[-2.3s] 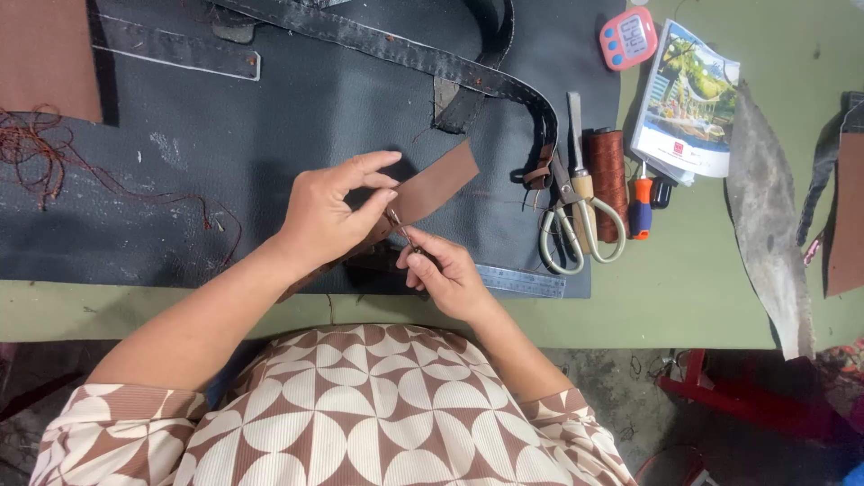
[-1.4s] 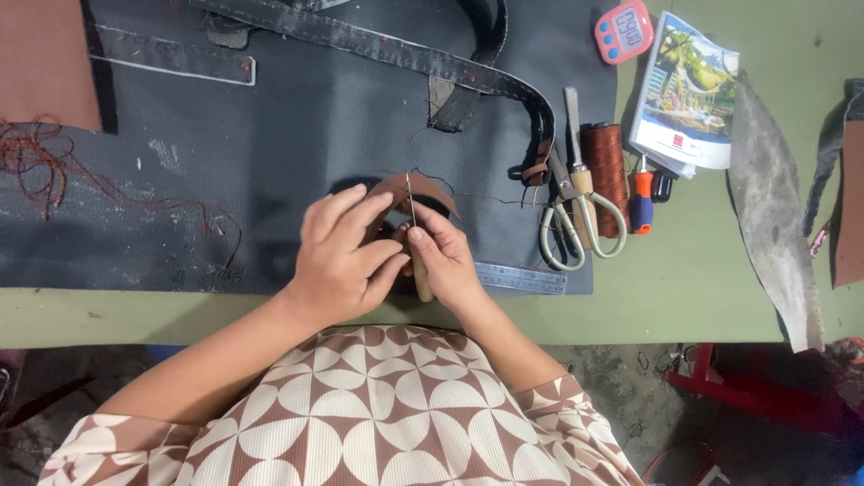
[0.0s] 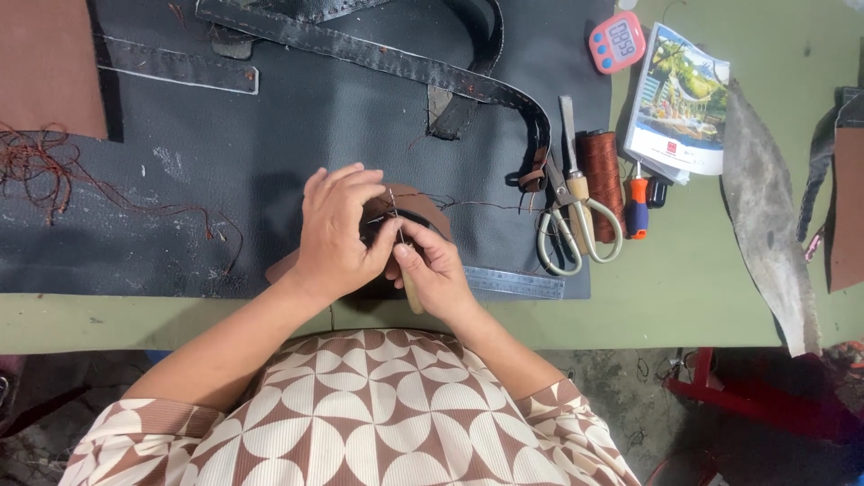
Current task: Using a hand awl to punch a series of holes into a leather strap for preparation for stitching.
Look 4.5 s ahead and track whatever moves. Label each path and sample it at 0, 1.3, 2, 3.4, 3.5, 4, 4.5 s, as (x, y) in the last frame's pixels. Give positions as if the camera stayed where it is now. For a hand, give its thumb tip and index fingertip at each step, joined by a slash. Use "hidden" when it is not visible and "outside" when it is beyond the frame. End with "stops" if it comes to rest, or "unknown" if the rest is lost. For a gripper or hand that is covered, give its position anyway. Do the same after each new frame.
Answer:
brown leather strap: (385, 200) (392, 218) (403, 235) (420, 283) (420, 282) (379, 205) (378, 205)
wooden-handled awl: (404, 250) (408, 252) (406, 265) hidden hidden (401, 230) (400, 226)
strand of reddish-brown thread: (475, 204) (475, 204) (460, 216) (464, 225) (464, 225) (473, 209) (473, 209)
left hand: (397, 218)/(382, 191) (398, 218)/(386, 209) (386, 236)/(387, 233) (393, 265)/(397, 268) (394, 265)/(397, 267) (375, 192)/(380, 196) (373, 191)/(380, 193)
right hand: (402, 247)/(392, 221) (403, 254)/(395, 228) (401, 273)/(397, 247) (411, 289)/(405, 282) (410, 287)/(409, 273) (401, 246)/(396, 207) (401, 241)/(396, 205)

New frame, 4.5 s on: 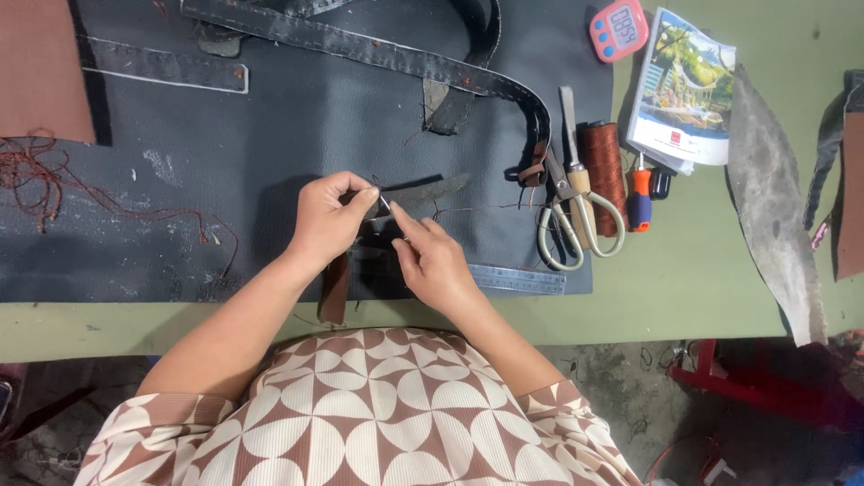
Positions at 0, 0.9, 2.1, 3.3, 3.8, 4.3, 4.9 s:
brown leather strap: (375, 205) (374, 214) (357, 179) (300, 139) (372, 224) (389, 228) (391, 190)
wooden-handled awl: (398, 227) (406, 248) (414, 203) (702, 338) (461, 215) (488, 234) (490, 222)
strand of reddish-brown thread: (470, 208) (470, 208) (490, 201) (498, 193) (647, 257) stops
left hand: (369, 191)/(377, 193) (371, 196)/(375, 197) (346, 168)/(348, 171) (285, 128)/(283, 123) (358, 208)/(372, 210) (359, 217)/(391, 201) (337, 172)/(347, 156)
right hand: (400, 242)/(393, 205) (407, 250)/(394, 223) (380, 202)/(388, 205) (718, 288)/(744, 271) (413, 231)/(421, 169) (456, 237)/(455, 220) (453, 221)/(455, 206)

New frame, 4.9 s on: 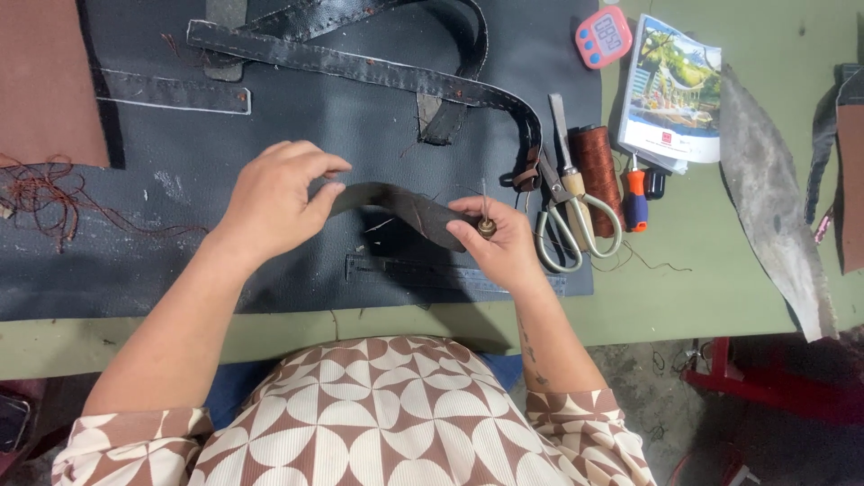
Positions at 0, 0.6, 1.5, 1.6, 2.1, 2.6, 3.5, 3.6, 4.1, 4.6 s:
brown leather strap: (389, 200) (406, 190) (438, 238) (442, 238) (440, 218) (428, 210) (406, 186) stops
wooden-handled awl: (486, 227) (430, 278) (490, 232) (502, 229) (484, 229) (474, 220) (441, 218) (423, 226) (409, 226) (408, 225)
strand of reddish-brown thread: (635, 257) (635, 257) (635, 257) (635, 257) (349, 177) (252, 204) stops
left hand: (336, 184)/(346, 169) (395, 213)/(417, 216) (389, 266)/(403, 265) (383, 270)/(404, 261) (295, 191)/(300, 175) (393, 203)/(386, 206) (363, 183)/(368, 183) stops
right hand: (450, 227)/(452, 212) (393, 265)/(387, 251) (480, 223)/(455, 192) (492, 210)/(471, 184) (476, 224)/(461, 189) (457, 199)/(450, 183) (441, 230)/(442, 197) (423, 237)/(420, 203) (411, 237)/(403, 212) (410, 236)/(401, 213)

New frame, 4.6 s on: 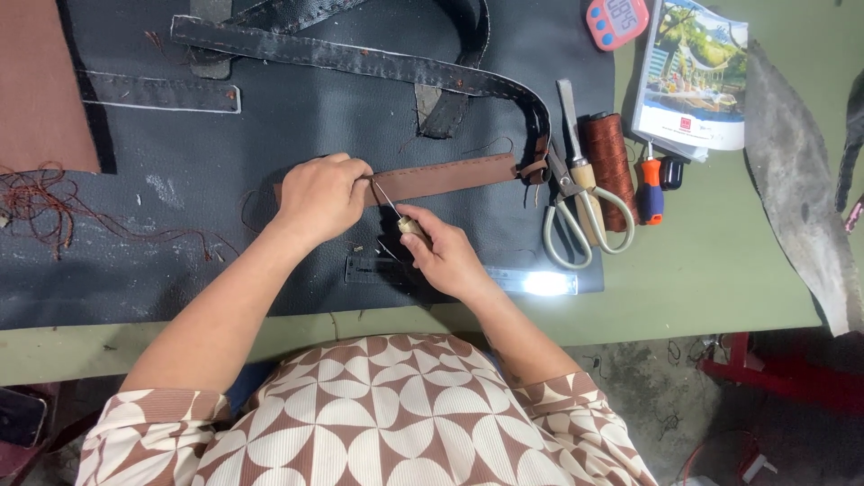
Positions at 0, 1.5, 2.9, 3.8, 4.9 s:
wooden-handled awl: (406, 224) (406, 223) (396, 210) (386, 215) (399, 222)
right hand: (409, 236)/(399, 212) (411, 234)/(399, 209) (403, 223)/(390, 198) (384, 218)/(374, 193) (394, 234)/(392, 199)

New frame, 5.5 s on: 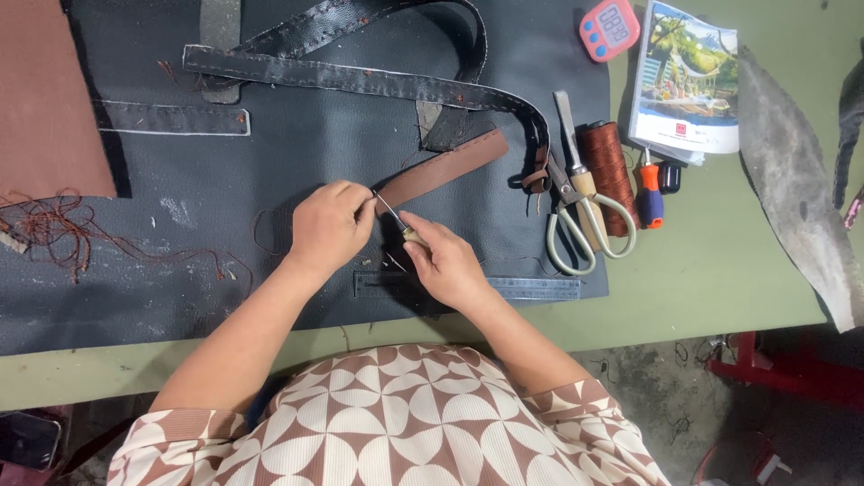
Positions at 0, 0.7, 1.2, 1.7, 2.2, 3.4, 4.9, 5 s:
brown leather strap: (404, 186) (405, 186) (409, 188) (411, 188) (407, 184) (405, 189) (467, 185) (464, 184)
wooden-handled awl: (409, 234) (404, 235) (408, 236) (405, 236) (398, 234) (397, 231) (476, 222) (468, 223)
strand of reddish-brown thread: (255, 229) (255, 229) (255, 229) (255, 229) (255, 229) (255, 229) (241, 164) (223, 178)
steel sewing needle: (396, 262) (396, 262) hidden hidden hidden hidden (276, 179) (267, 174)
left hand: (369, 200)/(368, 201) (373, 202)/(369, 189) (386, 198)/(382, 191) (382, 194)/(378, 201) (377, 194)/(368, 209) (379, 197)/(374, 203) (183, 186)/(192, 166) (170, 179)/(179, 157)
right hand: (409, 242)/(402, 212) (403, 248)/(398, 215) (407, 260)/(404, 216) (405, 246)/(396, 217) (402, 237)/(389, 212) (402, 233)/(386, 208) (474, 230)/(473, 204) (464, 232)/(464, 206)

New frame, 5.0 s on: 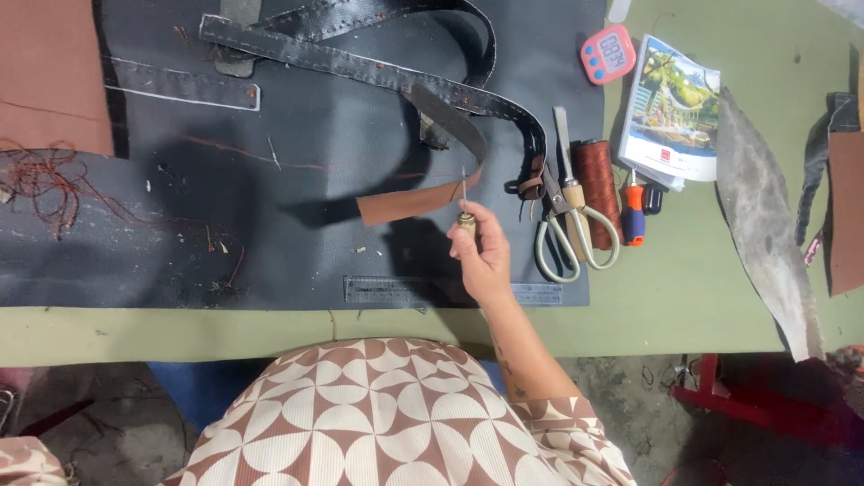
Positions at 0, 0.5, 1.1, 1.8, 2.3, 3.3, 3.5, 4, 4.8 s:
brown leather strap: (466, 182) (430, 191) (435, 188) (420, 194) (423, 192) (418, 188) (419, 188) (419, 192) (421, 201)
wooden-handled awl: (466, 220) (421, 242) (420, 237) (417, 234) (418, 229) (408, 234) (408, 234) (409, 236) (421, 239)
strand of reddish-brown thread: (229, 149) (197, 159) stops
left hand: (180, 139)/(193, 119) (405, 211)/(405, 187) (397, 210)/(400, 201) (377, 198)/(386, 201) (374, 192)/(378, 196) (386, 199)/(385, 192) (384, 198)/(385, 192) (385, 187)/(386, 199) (386, 192)/(391, 197)
right hand: (462, 228)/(463, 204) (413, 251)/(417, 231) (415, 244)/(417, 228) (407, 240)/(405, 218) (412, 233)/(407, 213) (408, 240)/(399, 213) (407, 241)/(399, 214) (410, 239)/(399, 213) (418, 248)/(414, 214)

